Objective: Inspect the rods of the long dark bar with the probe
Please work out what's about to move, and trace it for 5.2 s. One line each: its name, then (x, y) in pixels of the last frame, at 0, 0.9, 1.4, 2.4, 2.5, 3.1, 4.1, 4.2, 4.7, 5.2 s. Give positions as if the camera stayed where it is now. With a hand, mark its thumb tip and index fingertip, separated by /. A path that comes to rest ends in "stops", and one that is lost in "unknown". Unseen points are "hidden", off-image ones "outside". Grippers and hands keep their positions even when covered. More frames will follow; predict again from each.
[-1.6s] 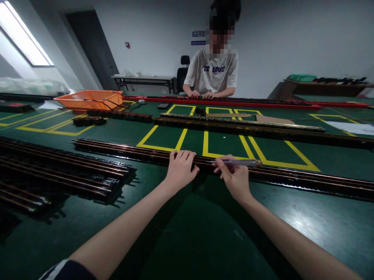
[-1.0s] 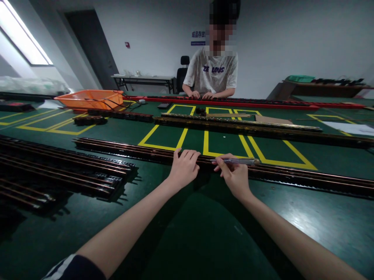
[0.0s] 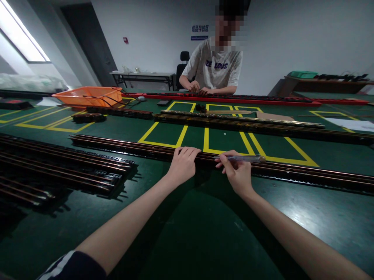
long dark bar with copper rods: (220, 161) (217, 160) (216, 160) (214, 160) (214, 160) (212, 159) (210, 159) (210, 159) (208, 158) (207, 157)
left hand: (192, 159)/(201, 152) (202, 160)/(198, 153) (200, 160)/(199, 153) (197, 158)/(200, 153) (197, 158)/(201, 153) (194, 158)/(201, 152) (194, 159)/(201, 152) (197, 160)/(201, 152) (204, 161)/(199, 153) (202, 161)/(199, 152)

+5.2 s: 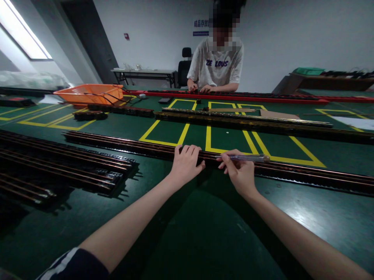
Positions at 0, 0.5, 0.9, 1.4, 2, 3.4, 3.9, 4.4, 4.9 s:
long dark bar with copper rods: (209, 156) (207, 156) (206, 156) (205, 156) (202, 156) (199, 156) (196, 155) (190, 154) (192, 156)
pen-shaped probe: (243, 158) (244, 156) (243, 157) (243, 157) (247, 157) (241, 160) (247, 159) (248, 161) (254, 161)
right hand: (221, 155)/(220, 158) (223, 155)/(222, 158) (221, 155)/(220, 158) (222, 155)/(221, 158) (225, 154)/(224, 158) (220, 157)/(218, 159) (225, 155)/(224, 159) (229, 159)/(225, 159) (232, 159)/(230, 160)

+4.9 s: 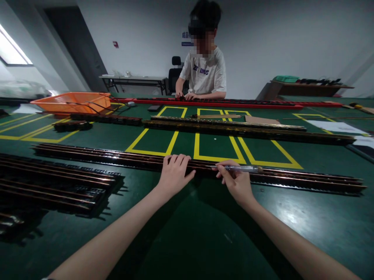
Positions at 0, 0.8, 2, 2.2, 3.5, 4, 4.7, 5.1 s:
long dark bar with copper rods: (180, 164) (179, 163) (176, 163) (174, 163) (177, 163) (176, 162) (172, 163) (172, 162)
pen-shaped probe: (237, 168) (241, 168) (243, 166) (242, 166) (241, 166) (246, 166) (241, 166) (241, 165)
left hand: (194, 169)/(190, 160) (189, 166)/(189, 159) (188, 167)/(191, 159) (187, 167)/(192, 158) (196, 167)/(195, 160) (195, 166)/(196, 158) stops
right hand: (217, 166)/(216, 167) (220, 165)/(219, 168) (223, 164)/(222, 167) (223, 164)/(222, 168) (221, 165)/(220, 167) (226, 164)/(224, 167) (221, 165)/(220, 168) (221, 164)/(219, 166)

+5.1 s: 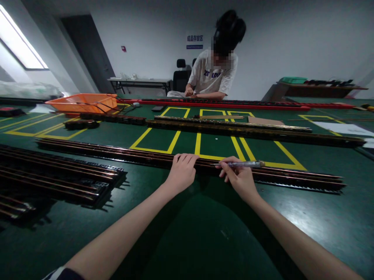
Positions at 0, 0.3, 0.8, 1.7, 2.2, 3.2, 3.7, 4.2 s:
long dark bar with copper rods: (173, 160) (172, 161) (172, 161) (166, 160) (166, 160) (165, 160) stops
left hand: (193, 165)/(199, 159) (201, 168)/(198, 158) (202, 167)/(197, 158) (196, 164)/(196, 157) (196, 164)/(196, 158) (195, 165)/(199, 158) (193, 165)/(200, 158) (200, 167)/(199, 158)

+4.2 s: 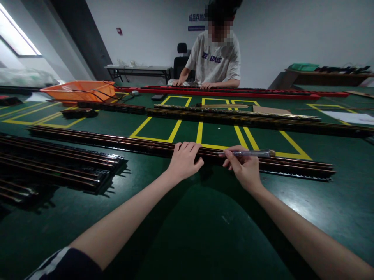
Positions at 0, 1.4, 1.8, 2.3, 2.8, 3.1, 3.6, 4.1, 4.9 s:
long dark bar with copper rods: (164, 148) (158, 147) (157, 147) (155, 147) (154, 147) (153, 146) (153, 146) (153, 147) (150, 146)

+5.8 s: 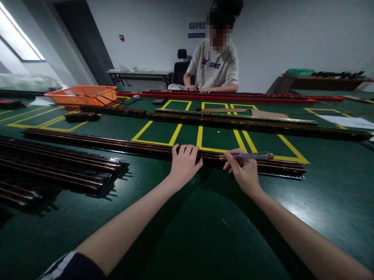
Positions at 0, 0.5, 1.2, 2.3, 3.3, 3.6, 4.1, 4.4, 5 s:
long dark bar with copper rods: (149, 149) (149, 149) (146, 148) (143, 149) (142, 148) (141, 147) (141, 147) (140, 148) (136, 147)
left hand: (201, 157)/(199, 150) (200, 158)/(200, 149) (196, 156)/(200, 149) (194, 157)/(199, 150) (191, 156)/(199, 151) (200, 159)/(198, 151) (202, 158)/(198, 151) (200, 158)/(197, 150) (198, 157)/(200, 150)

